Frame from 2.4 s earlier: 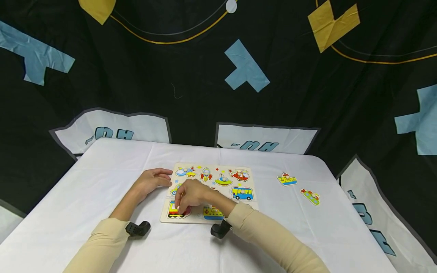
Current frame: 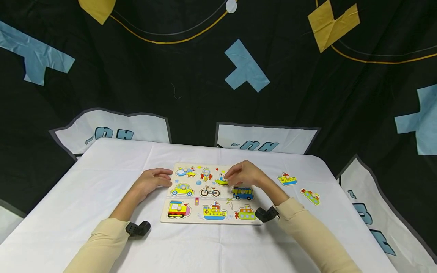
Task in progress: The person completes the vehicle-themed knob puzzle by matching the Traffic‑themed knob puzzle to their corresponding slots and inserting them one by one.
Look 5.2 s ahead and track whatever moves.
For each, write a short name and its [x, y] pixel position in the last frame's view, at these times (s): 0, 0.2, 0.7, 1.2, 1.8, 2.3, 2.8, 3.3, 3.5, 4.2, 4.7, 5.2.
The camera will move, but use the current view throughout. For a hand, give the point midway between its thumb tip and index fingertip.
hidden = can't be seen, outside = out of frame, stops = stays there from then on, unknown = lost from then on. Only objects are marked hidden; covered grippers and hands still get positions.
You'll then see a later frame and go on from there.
yellow and blue ship puzzle piece: [287, 180] [287, 180] [287, 180] [287, 180] [287, 180] [287, 179] [287, 179] [287, 180] [287, 179] [275, 180] [259, 181] [244, 185]
right hand: [222, 180] [231, 176] [252, 167] [271, 166] [280, 172] [280, 174] [280, 175] [281, 176] [281, 175] [269, 175] [253, 176] [238, 181]

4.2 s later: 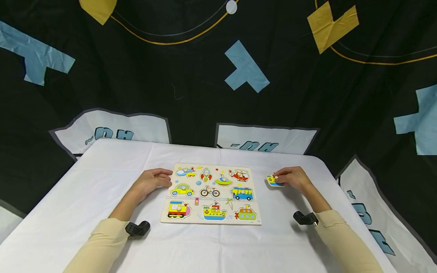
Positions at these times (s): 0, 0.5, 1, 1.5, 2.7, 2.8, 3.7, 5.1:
yellow and blue ship puzzle piece: [275, 180] [259, 181] [244, 185] [233, 192] [214, 212] stops
right hand: [269, 175] [253, 177] [238, 181] [226, 188] [209, 209] [208, 209] [208, 210] [239, 188]

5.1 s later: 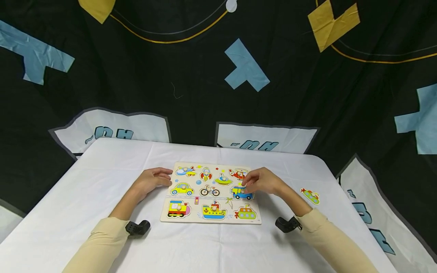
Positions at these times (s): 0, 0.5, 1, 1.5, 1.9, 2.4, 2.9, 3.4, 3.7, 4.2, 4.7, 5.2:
green and yellow submarine puzzle piece: [311, 196] [311, 196] [311, 196] [311, 196] [311, 196] [310, 196] [311, 197] [311, 196] [305, 194] [289, 194] [272, 197] [258, 205]
right hand: [239, 188] [260, 181] [282, 178] [298, 182] [303, 188] [303, 192] [304, 193] [304, 194] [299, 191] [283, 190] [267, 194] [253, 202]

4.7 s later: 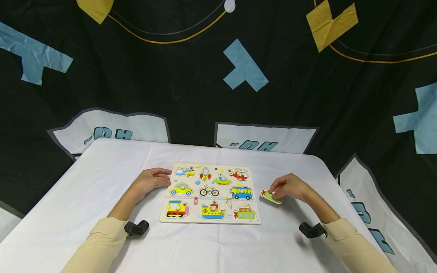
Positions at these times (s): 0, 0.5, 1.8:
green and yellow submarine puzzle piece: [271, 197] [257, 205] [245, 214]
right hand: [266, 194] [252, 202] [239, 213]

